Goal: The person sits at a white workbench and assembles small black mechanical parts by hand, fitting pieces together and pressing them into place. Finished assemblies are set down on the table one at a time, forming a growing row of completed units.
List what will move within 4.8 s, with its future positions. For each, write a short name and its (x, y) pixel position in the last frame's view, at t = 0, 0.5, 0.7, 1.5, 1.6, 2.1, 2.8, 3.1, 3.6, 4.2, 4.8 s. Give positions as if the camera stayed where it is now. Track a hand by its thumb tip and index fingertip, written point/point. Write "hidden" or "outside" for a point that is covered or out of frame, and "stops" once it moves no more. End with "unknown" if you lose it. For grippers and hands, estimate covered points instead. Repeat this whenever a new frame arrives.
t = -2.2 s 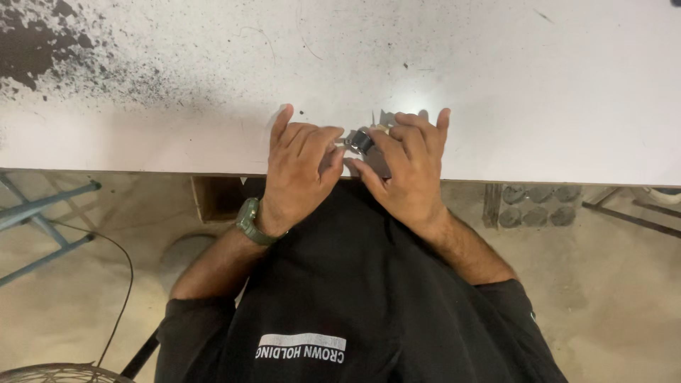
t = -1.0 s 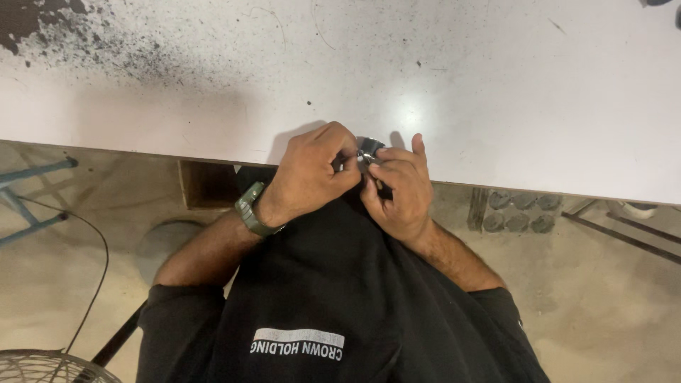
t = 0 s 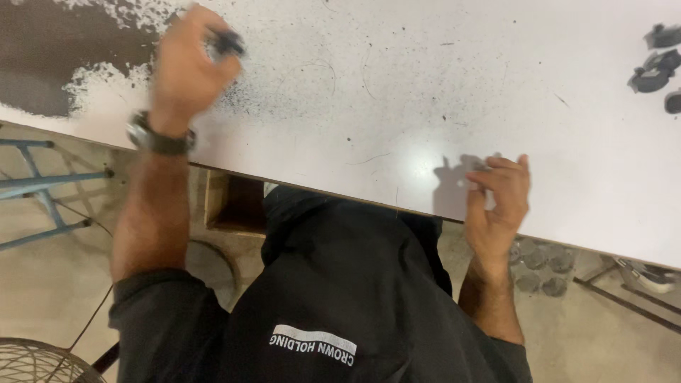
small blade with yellowish taped grip: (478, 172) (407, 169) (407, 172) (389, 195) (389, 195) (385, 194) (383, 191) (407, 194) (409, 171) (410, 168) (388, 193)
small black coil with metal tab: (225, 44) (384, 181) stops
left hand: (252, 26)/(253, 6) (368, 183)/(382, 150) (369, 185)/(377, 177) (378, 188)/(378, 186) (374, 187)/(376, 186) (378, 188)/(379, 188) (373, 187)/(374, 185) (368, 176)/(365, 165) (370, 179)/(367, 176) stops
right hand: (478, 182)/(470, 175) (385, 195)/(397, 178) (385, 194)/(398, 180) (389, 200)/(394, 201) (387, 199)/(393, 198) (384, 199)/(390, 197) (384, 195)/(383, 196) (394, 195)/(392, 194) (379, 188)/(398, 174) (382, 196)/(398, 172) (384, 202)/(394, 199)

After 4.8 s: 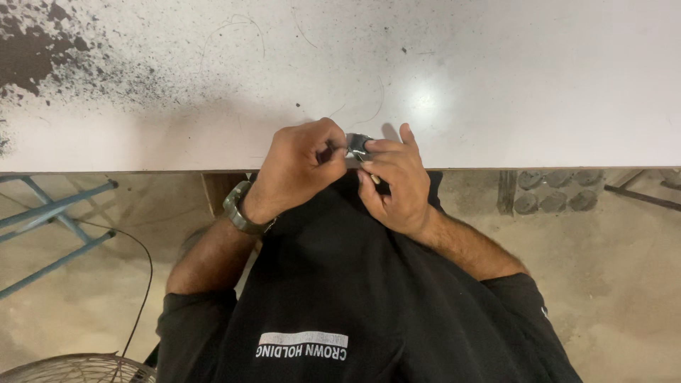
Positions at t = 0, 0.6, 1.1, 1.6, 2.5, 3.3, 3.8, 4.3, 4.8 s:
small blade with yellowish taped grip: (363, 161) (357, 162) (491, 90) (453, 104) (378, 122) (365, 165) (362, 157) (362, 157) (357, 152)
small black coil with metal tab: (359, 145) (356, 143) (475, 51) hidden hidden hidden hidden hidden hidden
small black coil with metal tab: hidden hidden hidden hidden (351, 146) (344, 141) (352, 136) (351, 130) (337, 132)
left hand: (342, 150)/(337, 147) (336, 148)/(332, 146) (323, 12)/(305, 10) unknown
right hand: (362, 171)/(369, 167) (361, 168)/(364, 167) (476, 101)/(485, 93) (448, 125)/(440, 112) (353, 154)/(367, 129) (364, 164)/(370, 159) (362, 160)/(366, 158) (363, 162)/(366, 162) (362, 155)/(359, 157)

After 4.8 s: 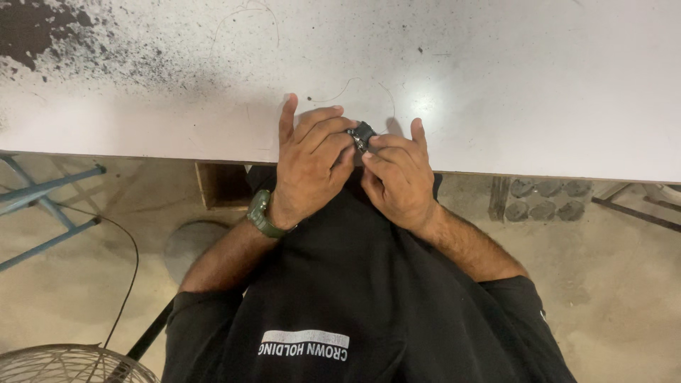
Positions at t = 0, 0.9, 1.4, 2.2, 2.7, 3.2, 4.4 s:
small blade with yellowish taped grip: (366, 153) (387, 123) (388, 125) (371, 159) (548, 55) (318, 187) (394, 156)
small black coil with metal tab: (363, 134) (388, 144) (393, 148) (356, 151) outside outside hidden
round black stator with metal hub: hidden hidden hidden hidden hidden outside (369, 134)
left hand: (352, 145)/(349, 146) (343, 149)/(345, 144) (349, 148)/(348, 143) (355, 156)/(348, 152) (269, 207)/(267, 191) (74, 28)/outside (371, 144)/(369, 136)
right hand: (370, 157)/(368, 159) (363, 154)/(376, 133) (367, 156)/(376, 134) (372, 165)/(375, 166) (533, 60)/(538, 50) (316, 195)/(316, 185) (390, 154)/(399, 148)

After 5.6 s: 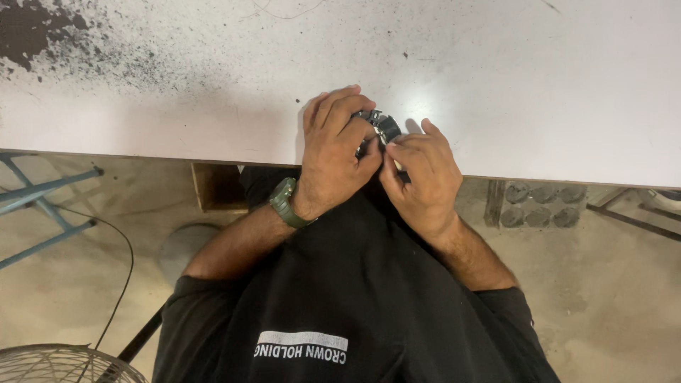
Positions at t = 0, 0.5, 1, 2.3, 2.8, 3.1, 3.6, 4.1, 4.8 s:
small blade with yellowish taped grip: (394, 157) (402, 151) (397, 148) (386, 160) (381, 142) (492, 91) (520, 80) (379, 148) (369, 146)
round black stator with metal hub: (371, 136) (371, 137) (371, 140) (368, 144) (377, 143) (479, 96) (527, 74) stops
round black stator with metal hub: hidden hidden hidden hidden hidden hidden (266, 91) (338, 123) (341, 128)
left hand: (372, 138)/(369, 140) (369, 136)/(365, 118) (358, 130)/(362, 129) (355, 141)/(355, 131) (355, 150)/(357, 138) unknown
right hand: (388, 151)/(392, 147) (395, 144)/(404, 139) (388, 145)/(397, 138) (381, 158)/(388, 157) (385, 152)/(391, 150) (491, 98)/(495, 94) (520, 93)/(531, 90) (382, 151)/(391, 142) (361, 141)/(365, 131)

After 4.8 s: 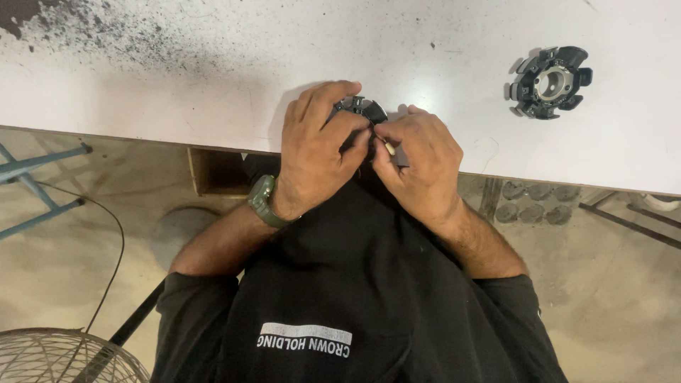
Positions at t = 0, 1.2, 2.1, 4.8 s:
small blade with yellowish taped grip: (386, 145) (390, 137) (372, 140) (505, 84)
round black stator with metal hub: (358, 123) (357, 125) (361, 134) (599, 68)
left hand: (362, 134)/(358, 126) (351, 115)/(346, 100) (347, 123)/(347, 112) (184, 11)/outside
right hand: (377, 138)/(384, 129) (380, 128)/(390, 123) (370, 146)/(377, 140) (505, 93)/(526, 83)

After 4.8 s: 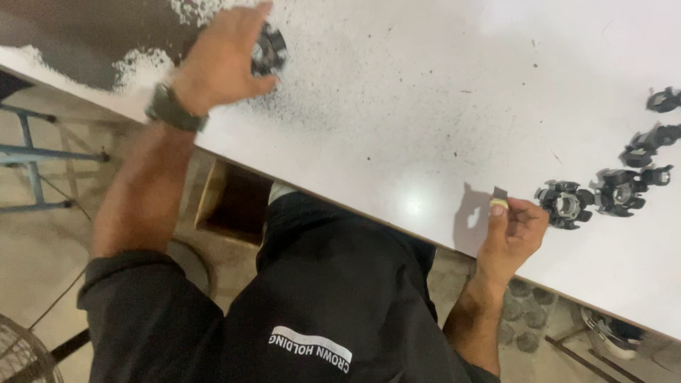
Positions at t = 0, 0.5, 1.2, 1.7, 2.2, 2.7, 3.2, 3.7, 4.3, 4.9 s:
small blade with yellowish taped grip: (499, 200) (437, 215) (399, 201) (390, 202) (391, 201) (392, 202) (397, 203) (393, 192) (384, 192) (382, 188)
round black stator with metal hub: (263, 51) (383, 186) (376, 185) (367, 182) (370, 183) (370, 182) (370, 181) (370, 184) stops
left hand: (300, 92)/outside (384, 206)/(403, 185) (373, 187)/(375, 178) (362, 185)/(363, 180) (367, 192)/(364, 186) (365, 186)/(362, 185) (367, 183)/(362, 176) (363, 175)/(363, 164) (366, 177)/(370, 168) (357, 185)/(358, 180)
right hand: (498, 207)/(514, 203) (435, 221)/(447, 215) (392, 197)/(399, 189) (382, 197)/(391, 190) (383, 196)/(389, 188) (384, 195)/(392, 191) (391, 197)/(397, 191) (387, 190)/(395, 186) (383, 197)/(391, 193) (379, 195)/(388, 191)

